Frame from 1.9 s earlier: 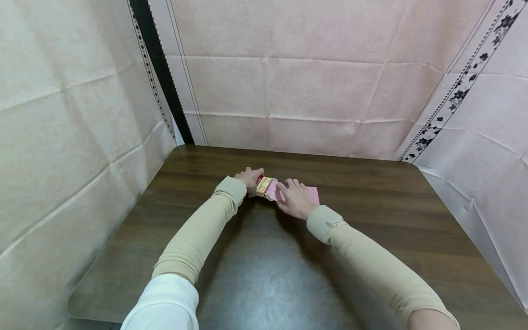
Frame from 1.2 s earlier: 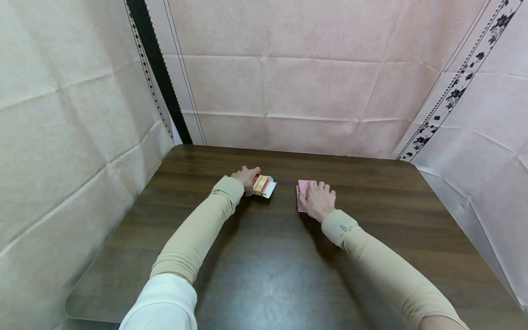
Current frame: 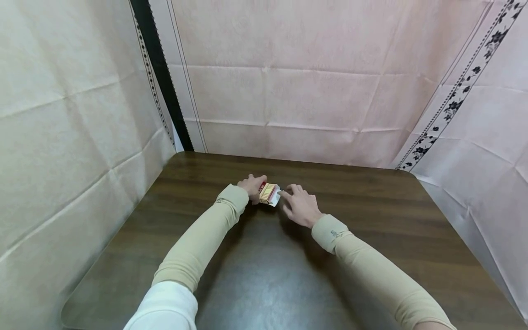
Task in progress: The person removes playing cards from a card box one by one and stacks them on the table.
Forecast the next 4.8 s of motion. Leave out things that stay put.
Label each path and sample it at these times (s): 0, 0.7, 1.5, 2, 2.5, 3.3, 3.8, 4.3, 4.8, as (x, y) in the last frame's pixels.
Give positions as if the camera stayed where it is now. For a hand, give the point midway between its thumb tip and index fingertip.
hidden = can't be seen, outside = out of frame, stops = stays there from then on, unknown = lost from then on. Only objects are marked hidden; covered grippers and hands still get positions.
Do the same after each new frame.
pink playing card: hidden hidden (282, 193) (289, 190) (306, 192) (311, 198) stops
right hand: (279, 198) (277, 204) (274, 201) (286, 198) (301, 199) (295, 198) (276, 203) (274, 203) (278, 201)

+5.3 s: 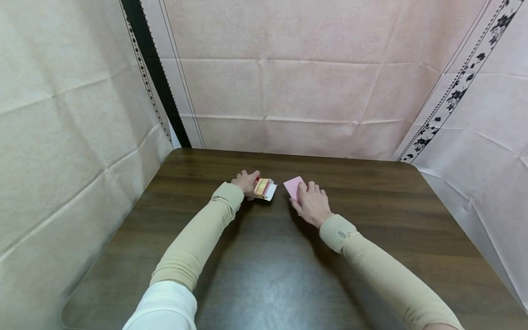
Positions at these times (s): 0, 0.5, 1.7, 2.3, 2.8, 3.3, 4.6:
pink playing card: (294, 188) (304, 196) (310, 197) (310, 197) (310, 197) hidden hidden
pink playing card: hidden hidden hidden hidden (276, 194) (290, 188) (299, 196)
right hand: (295, 195) (303, 199) (276, 191) (273, 199) (272, 201) (293, 193) (299, 190)

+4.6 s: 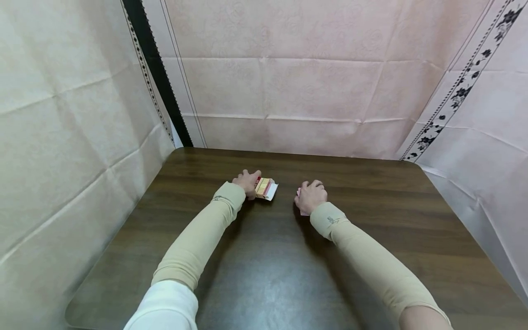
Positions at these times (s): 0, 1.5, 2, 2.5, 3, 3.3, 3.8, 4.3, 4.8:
pink playing card: (300, 195) hidden (312, 196) (312, 196) hidden hidden hidden hidden hidden
pink playing card: hidden hidden hidden (276, 191) (284, 190) (305, 190) (305, 196) (308, 196) (311, 196)
right hand: (301, 190) (281, 188) (276, 198) (272, 196) (288, 196) (304, 195) (303, 198) (281, 192) (274, 196)

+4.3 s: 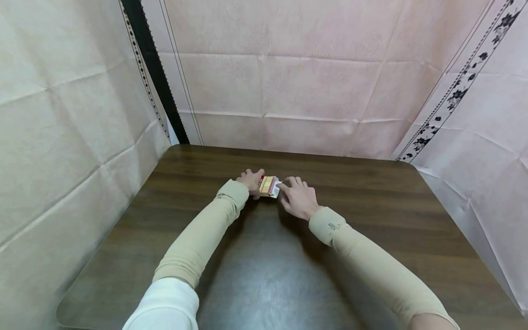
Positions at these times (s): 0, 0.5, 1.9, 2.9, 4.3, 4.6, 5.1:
pink playing card: hidden (273, 186) (301, 189) hidden hidden hidden hidden
pink playing card: hidden hidden hidden hidden (277, 191) (299, 186) (302, 194)
left hand: (258, 187) (255, 187) (251, 186) stops
right hand: (278, 191) (271, 195) (301, 196) (277, 191) (281, 196) (298, 191) (301, 198)

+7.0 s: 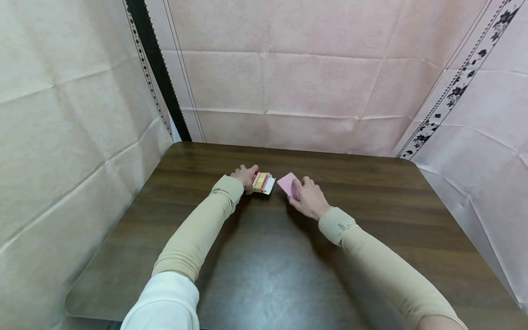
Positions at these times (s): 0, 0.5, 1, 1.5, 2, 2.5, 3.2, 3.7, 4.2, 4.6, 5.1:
pink playing card: (288, 184) (303, 190) (307, 191) (310, 191) (310, 191) (310, 191) hidden hidden hidden hidden hidden
pink playing card: hidden hidden hidden hidden (277, 182) (276, 188) (306, 190) (301, 191) (309, 191) stops
right hand: (289, 191) (301, 195) (288, 188) (275, 189) (273, 193) (275, 192) (304, 192) (298, 191) (273, 189) (272, 195) (269, 193)

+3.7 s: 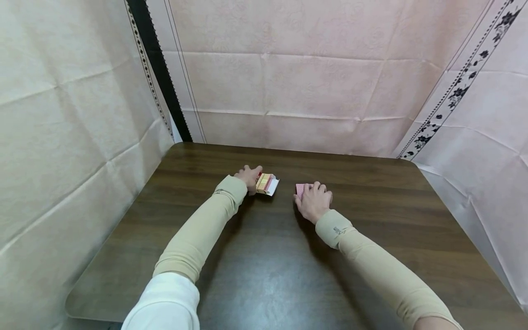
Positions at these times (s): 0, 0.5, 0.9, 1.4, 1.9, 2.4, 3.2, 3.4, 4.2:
pink playing card: hidden hidden hidden (276, 186) (279, 187) (304, 190) stops
right hand: (299, 192) (274, 190) (272, 195) (270, 193) (283, 192) (302, 192) (296, 191) (280, 189) (274, 195)

